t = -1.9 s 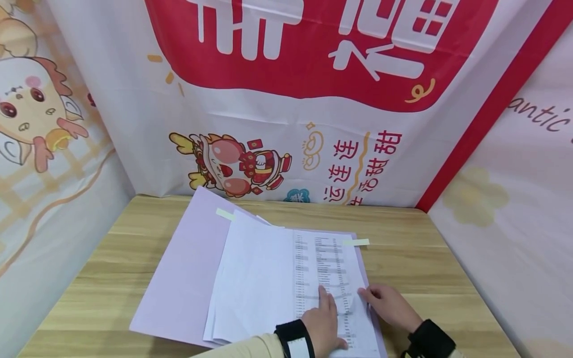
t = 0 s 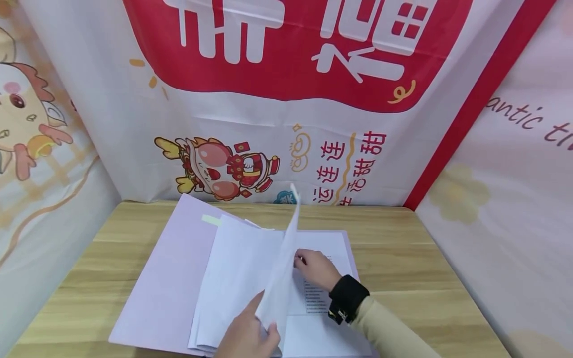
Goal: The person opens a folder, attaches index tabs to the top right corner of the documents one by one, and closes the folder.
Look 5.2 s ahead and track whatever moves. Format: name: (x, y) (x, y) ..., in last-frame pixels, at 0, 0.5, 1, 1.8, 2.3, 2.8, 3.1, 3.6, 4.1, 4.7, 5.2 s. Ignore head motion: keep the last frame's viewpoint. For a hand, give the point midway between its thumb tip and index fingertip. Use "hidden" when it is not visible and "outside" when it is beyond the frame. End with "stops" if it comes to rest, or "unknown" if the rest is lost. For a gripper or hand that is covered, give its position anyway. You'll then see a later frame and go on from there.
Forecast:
white printed document pages: (282, 273) (249, 282) (242, 288) stops
left hand: (270, 306) (231, 310) (220, 325) (223, 331) (245, 326) (279, 323) (290, 330) (293, 348) (289, 341) stops
right hand: (289, 261) (271, 272) (267, 279) (267, 278) (286, 280) (309, 320) (312, 351) outside stops

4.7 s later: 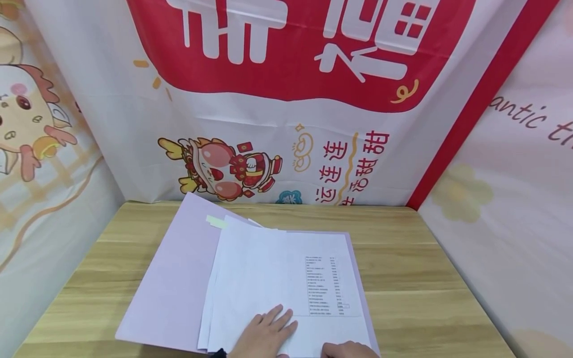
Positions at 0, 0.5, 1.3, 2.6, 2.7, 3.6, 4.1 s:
pad of pale green index tabs: hidden hidden (317, 354) (315, 313) (315, 314) (314, 318) (312, 313)
left hand: (291, 340) (292, 340) (293, 334) (301, 307) (301, 307) (302, 305) (299, 302)
right hand: outside outside (327, 352) (321, 315) (320, 315) (322, 323) (319, 315)

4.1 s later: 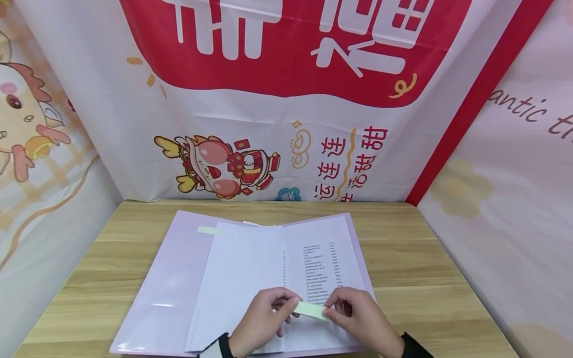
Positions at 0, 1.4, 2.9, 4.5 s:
pad of pale green index tabs: (311, 310) (306, 309) (304, 312) (299, 321)
pale green index tab: hidden (313, 307) (308, 304) (329, 291)
left hand: (298, 300) (297, 298) (305, 312) (305, 324)
right hand: (318, 312) (315, 307) (319, 305) (338, 292)

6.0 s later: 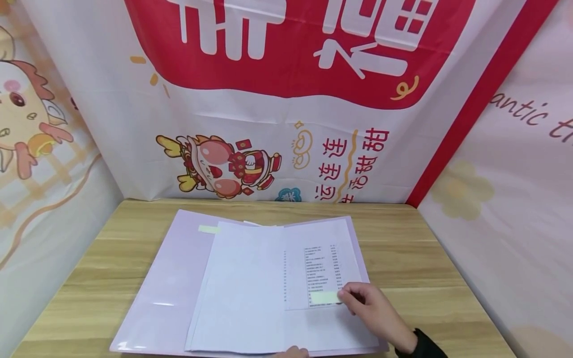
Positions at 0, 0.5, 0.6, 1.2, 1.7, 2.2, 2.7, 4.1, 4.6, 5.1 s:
pale green index tab: (326, 297) (327, 296) (327, 296) (342, 276) (357, 247) (355, 239) (347, 238) (346, 241) (345, 242) (341, 241)
right hand: (335, 298) (337, 297) (337, 297) (351, 277) (360, 251) (358, 241) (352, 239) (350, 242) (351, 241) (342, 241)

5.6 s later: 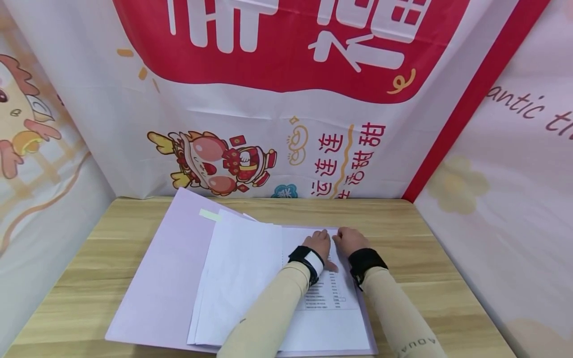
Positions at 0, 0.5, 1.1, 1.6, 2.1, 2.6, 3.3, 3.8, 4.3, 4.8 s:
pale green index tab: (335, 238) (338, 237) (338, 236) (337, 236) (336, 236) (335, 236) (337, 236) (338, 238) (339, 235) (356, 218)
left hand: (328, 252) (331, 255) (331, 255) (331, 254) (331, 255) (330, 256) (331, 256) (302, 262) (272, 258) (221, 279)
right hand: (333, 239) (338, 238) (339, 237) (338, 242) (337, 239) (336, 239) (342, 242) (341, 243) (335, 237) (292, 260)

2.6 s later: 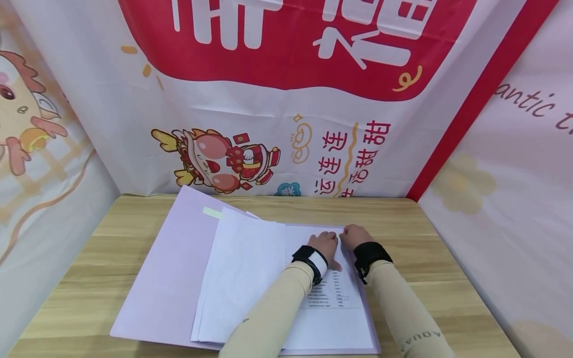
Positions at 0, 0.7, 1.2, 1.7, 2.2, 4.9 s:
lilac folder: (247, 280) (247, 280) (247, 280) (247, 280) (247, 280) (259, 282)
pale green index tab: (339, 236) (342, 235) (343, 237) (341, 235) (346, 203) (346, 203)
left hand: (334, 255) (334, 254) (305, 261) (275, 257) (224, 277) (182, 313)
right hand: (340, 238) (345, 241) (345, 242) (339, 236) (296, 259) unknown

